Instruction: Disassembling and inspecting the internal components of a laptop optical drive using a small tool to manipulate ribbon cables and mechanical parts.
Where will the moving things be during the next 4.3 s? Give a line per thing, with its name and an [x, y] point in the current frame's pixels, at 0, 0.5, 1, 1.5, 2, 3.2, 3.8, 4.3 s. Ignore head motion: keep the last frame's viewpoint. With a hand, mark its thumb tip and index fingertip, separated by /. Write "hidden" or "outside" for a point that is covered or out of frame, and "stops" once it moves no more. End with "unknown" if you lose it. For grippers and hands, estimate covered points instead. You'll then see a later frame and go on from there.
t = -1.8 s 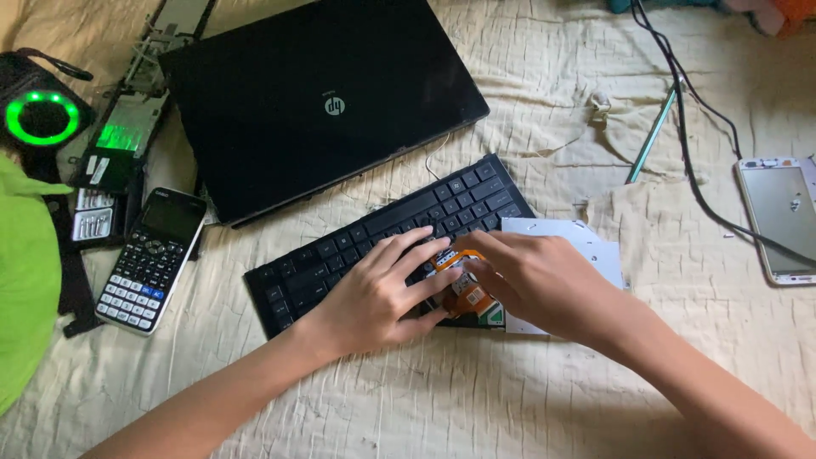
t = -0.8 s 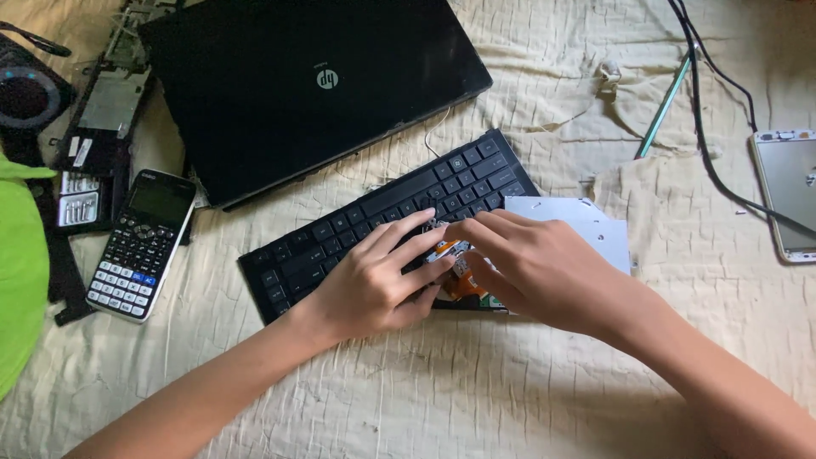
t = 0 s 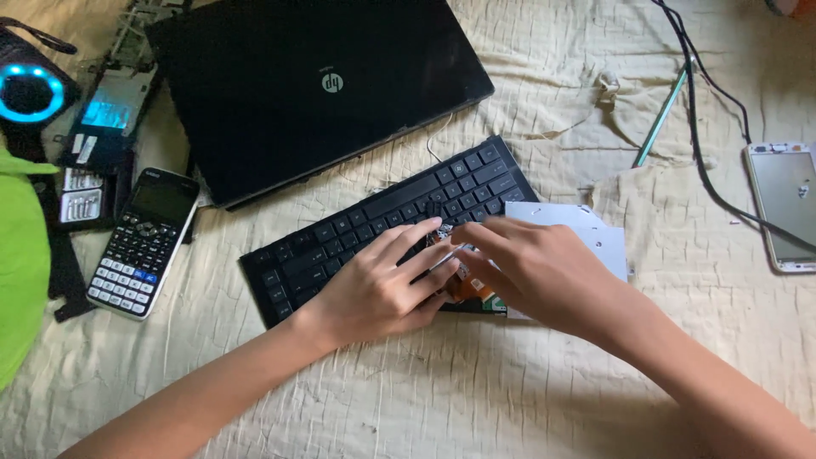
silver laptop optical drive: [553, 229] [551, 228] [550, 228] [549, 241] [543, 249] [537, 244] [541, 235] [541, 225]
left hand: [444, 297]/[449, 271] [450, 312]/[455, 270] [451, 313]/[455, 273] [454, 322]/[450, 277] [451, 325]/[457, 268] [442, 318]/[452, 266] [447, 332]/[454, 271] [457, 337]/[466, 269]
right hand: [469, 260]/[457, 249] [474, 259]/[467, 250] [468, 259]/[463, 251] [463, 258]/[453, 241] [467, 248]/[460, 226] [475, 256]/[457, 253] [457, 252]/[446, 244] [457, 264]/[452, 243]

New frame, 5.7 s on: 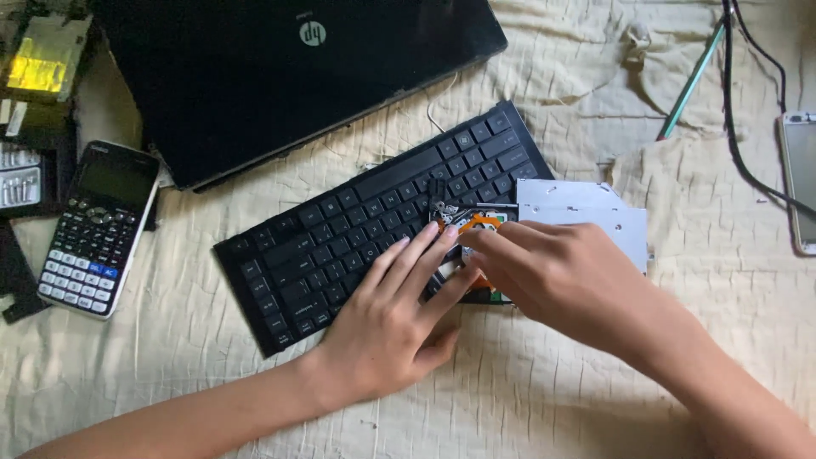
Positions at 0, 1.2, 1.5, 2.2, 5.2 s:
silver laptop optical drive: [564, 221] [569, 224] [566, 220] [573, 219] [527, 257]
left hand: [460, 332]/[479, 262] [461, 329]/[478, 264] [459, 328]/[476, 261] [459, 327]/[474, 262] [443, 329]/[462, 266]
right hand: [477, 263]/[475, 251] [482, 263]/[458, 234] [482, 265]/[466, 233] [438, 236]/[419, 212] unknown

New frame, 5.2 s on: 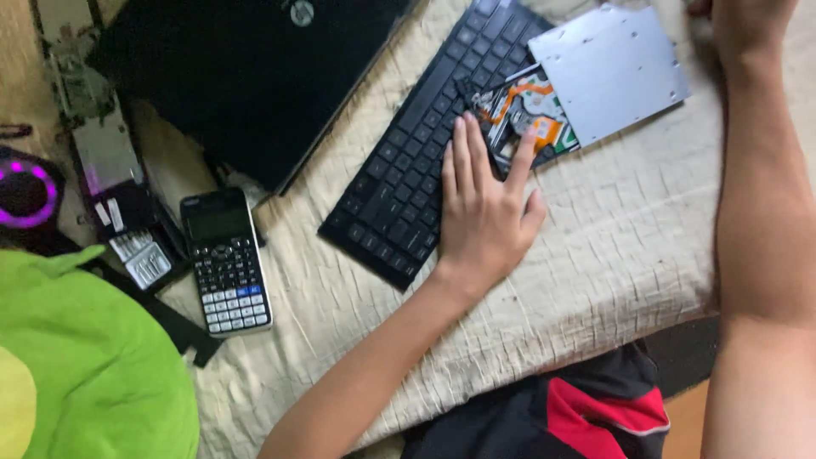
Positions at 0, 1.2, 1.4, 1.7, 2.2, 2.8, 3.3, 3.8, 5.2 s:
silver laptop optical drive: [584, 84] [598, 74] [596, 67] [593, 68] [607, 40] [601, 50] [601, 49] [605, 47] [603, 55]
small white precision screwdriver: hidden outside outside [543, 48] [520, 69] hidden hidden hidden hidden
left hand: [537, 191]/[533, 124] [548, 184]/[543, 110] [588, 189]/[562, 108] [585, 184]/[550, 119] [593, 184]/[559, 118] [590, 193]/[554, 134] [591, 192]/[556, 122] [590, 195]/[559, 120] [589, 192]/[563, 134]

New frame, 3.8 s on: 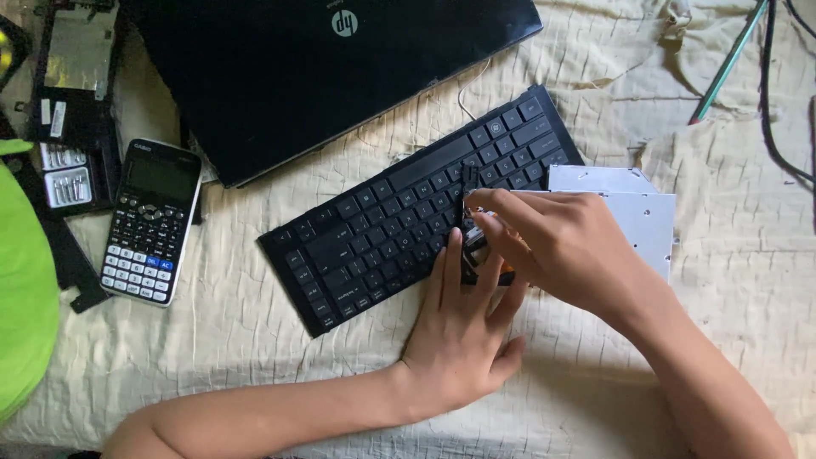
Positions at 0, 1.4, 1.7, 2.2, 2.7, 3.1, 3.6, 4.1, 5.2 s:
right hand: [476, 226]/[472, 210] [475, 231]/[477, 218] [476, 234]/[476, 207] [484, 232]/[469, 213] [487, 238]/[465, 206] [488, 238]/[475, 209] [481, 240]/[480, 210] [487, 237]/[477, 206] [493, 234]/[476, 218]

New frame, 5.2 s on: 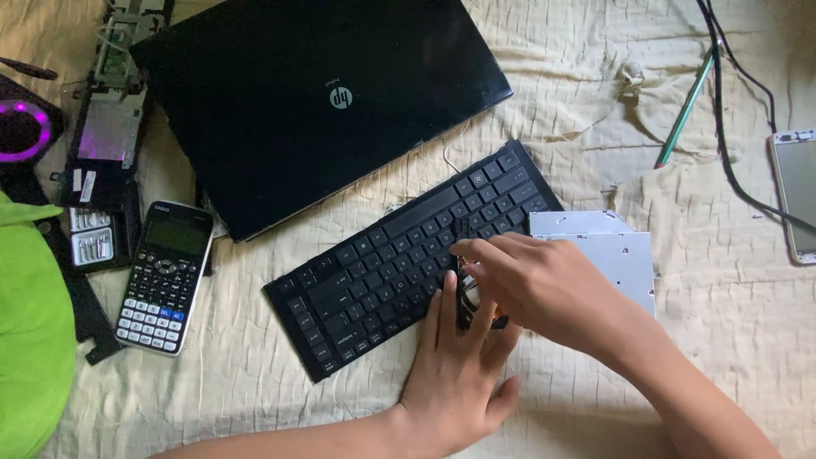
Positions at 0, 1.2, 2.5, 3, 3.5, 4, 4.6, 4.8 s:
silver laptop optical drive: [580, 258] [580, 257] [576, 257] [579, 252] [577, 278] [579, 277] [541, 277] [543, 273]
small white precision screwdriver: hidden hidden hidden [508, 274] [725, 203] [673, 233] [623, 261] [621, 250]
left hand: [516, 380]/[521, 304] [515, 380]/[523, 305] [517, 382]/[521, 303] [517, 381]/[521, 306] [523, 356]/[506, 284] [495, 266]/[438, 298] [488, 266]/[442, 294] [473, 266]/[446, 292]
right hand: [477, 274]/[462, 259] [466, 269]/[455, 239] [469, 280]/[447, 260] [486, 279]/[464, 252] [694, 194]/[694, 194] [643, 249]/[639, 253] [592, 259]/[588, 261] [596, 244]/[589, 254]

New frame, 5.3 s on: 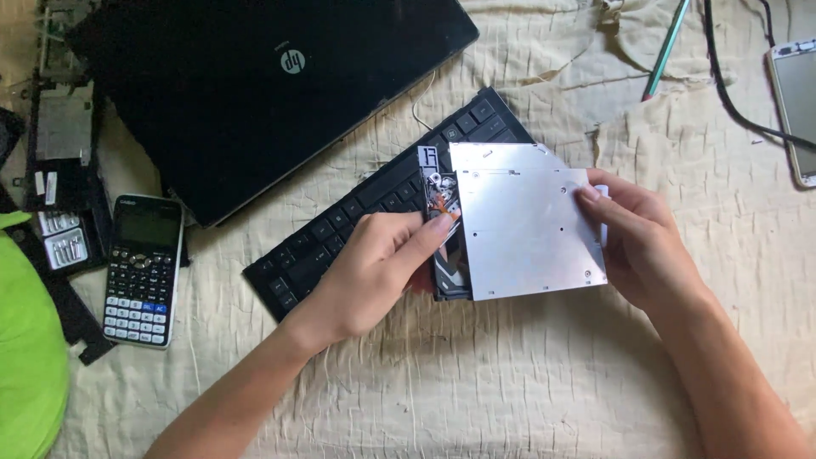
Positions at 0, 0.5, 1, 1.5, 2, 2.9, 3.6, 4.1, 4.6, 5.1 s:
silver laptop optical drive: [520, 223] [526, 221] [511, 210] [424, 166] [462, 179] [440, 190] [432, 224] [447, 221] [432, 215] [432, 213]
small white precision screwdriver: [603, 214] [613, 214] [616, 202] [557, 142] [592, 158] [578, 177] [628, 107] [531, 99] [504, 205] [505, 227]
left hand: [447, 222]/[412, 274] [468, 263]/[457, 271] [420, 213]/[406, 270] [314, 174]/[314, 239] [404, 219]/[392, 222] [322, 171]/[352, 153] [371, 192]/[366, 159] [446, 246]/[437, 191] [482, 269]/[477, 216] [482, 266]/[479, 212]
right hand: [583, 191]/[560, 194] [594, 188]/[571, 191] [592, 175]/[571, 180] [521, 141]/[513, 138] [560, 166]/[537, 146] [534, 180]/[534, 166] [577, 143]/[576, 116] [498, 121]/[514, 134] [515, 222]/[506, 217] [508, 247]/[537, 258]

